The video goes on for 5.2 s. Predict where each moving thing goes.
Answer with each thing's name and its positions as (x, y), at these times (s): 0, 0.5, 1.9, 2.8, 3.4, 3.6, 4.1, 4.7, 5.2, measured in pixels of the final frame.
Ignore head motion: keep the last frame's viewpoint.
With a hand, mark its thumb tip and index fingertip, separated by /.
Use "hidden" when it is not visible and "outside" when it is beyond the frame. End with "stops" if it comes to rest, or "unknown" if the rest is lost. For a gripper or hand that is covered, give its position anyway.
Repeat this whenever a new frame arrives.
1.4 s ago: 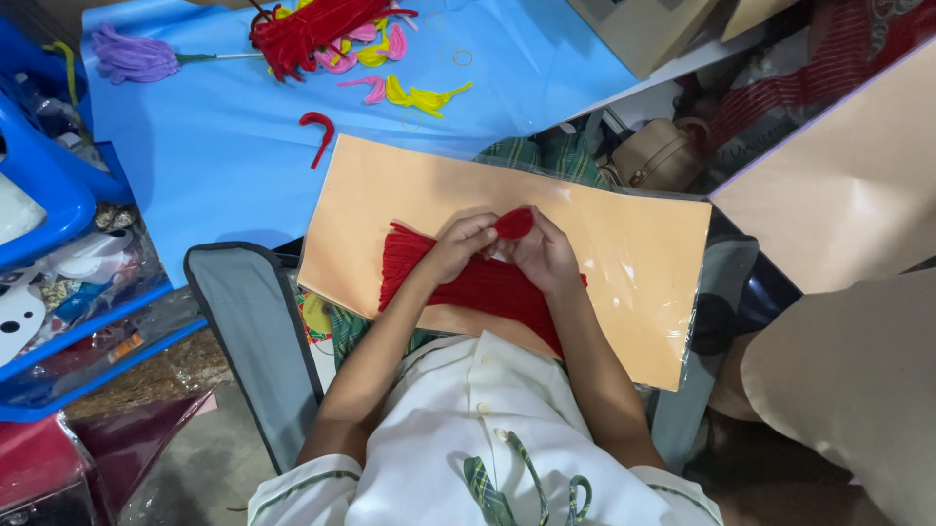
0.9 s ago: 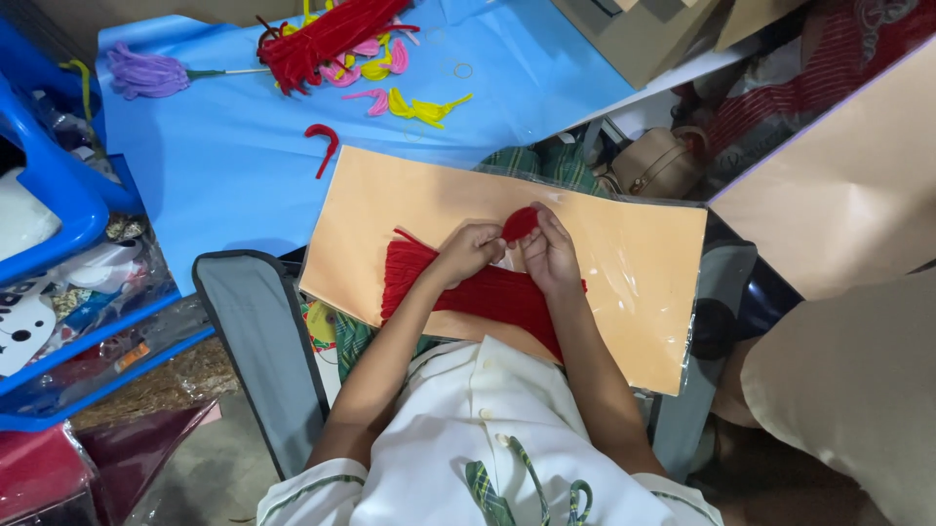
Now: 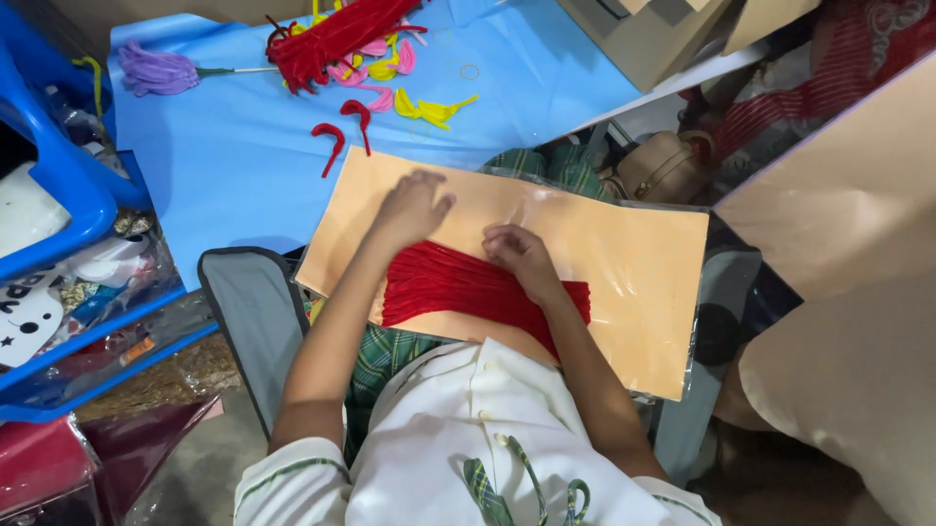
small bunch of red pipe cleaners: hidden hidden (501, 229) (483, 242) (476, 245) (474, 245) (464, 245) (455, 240) (440, 248)
left hand: (449, 195)/(442, 177) (481, 282)/(475, 244) (454, 240)/(450, 242) (447, 200)/(461, 203) (420, 186)/(440, 208) (414, 186)/(427, 212) (350, 197)/(363, 210) (302, 193)/(309, 205) (282, 215)/(275, 203)
right hand: (489, 243)/(485, 232) (472, 262)/(468, 263) (503, 240)/(499, 242) (489, 252)/(484, 258) (484, 255)/(479, 260) (483, 256)/(478, 260) (512, 265)/(506, 254) (556, 271)/(545, 258) (576, 269)/(565, 271)

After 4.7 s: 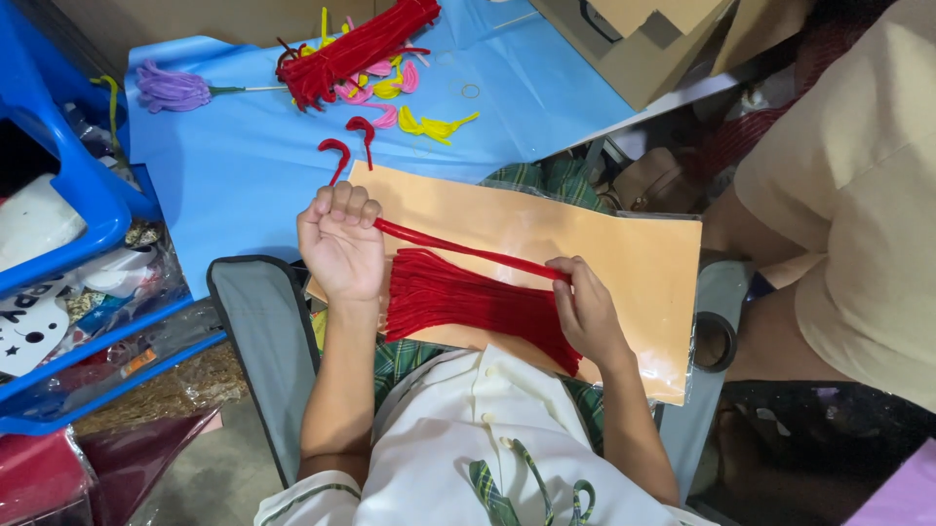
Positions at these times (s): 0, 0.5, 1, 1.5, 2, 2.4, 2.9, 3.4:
small bunch of red pipe cleaners: (461, 250) (447, 256) (487, 282) (527, 285) (531, 292) (501, 341) (486, 345) hidden
left hand: (315, 205)/(322, 216) (298, 224)/(291, 213) (394, 240)/(418, 236) (523, 276)/(536, 282) (525, 285)/(535, 303) (533, 292)/(542, 315) (527, 297)/(533, 319) (533, 294)/(523, 307)
right hand: (557, 280)/(547, 267) (577, 277)/(567, 279) (585, 280)/(579, 288) (542, 283)/(538, 294) (538, 286)/(538, 283) (547, 291)/(544, 292) (533, 294)/(539, 294) (540, 278)/(544, 290)

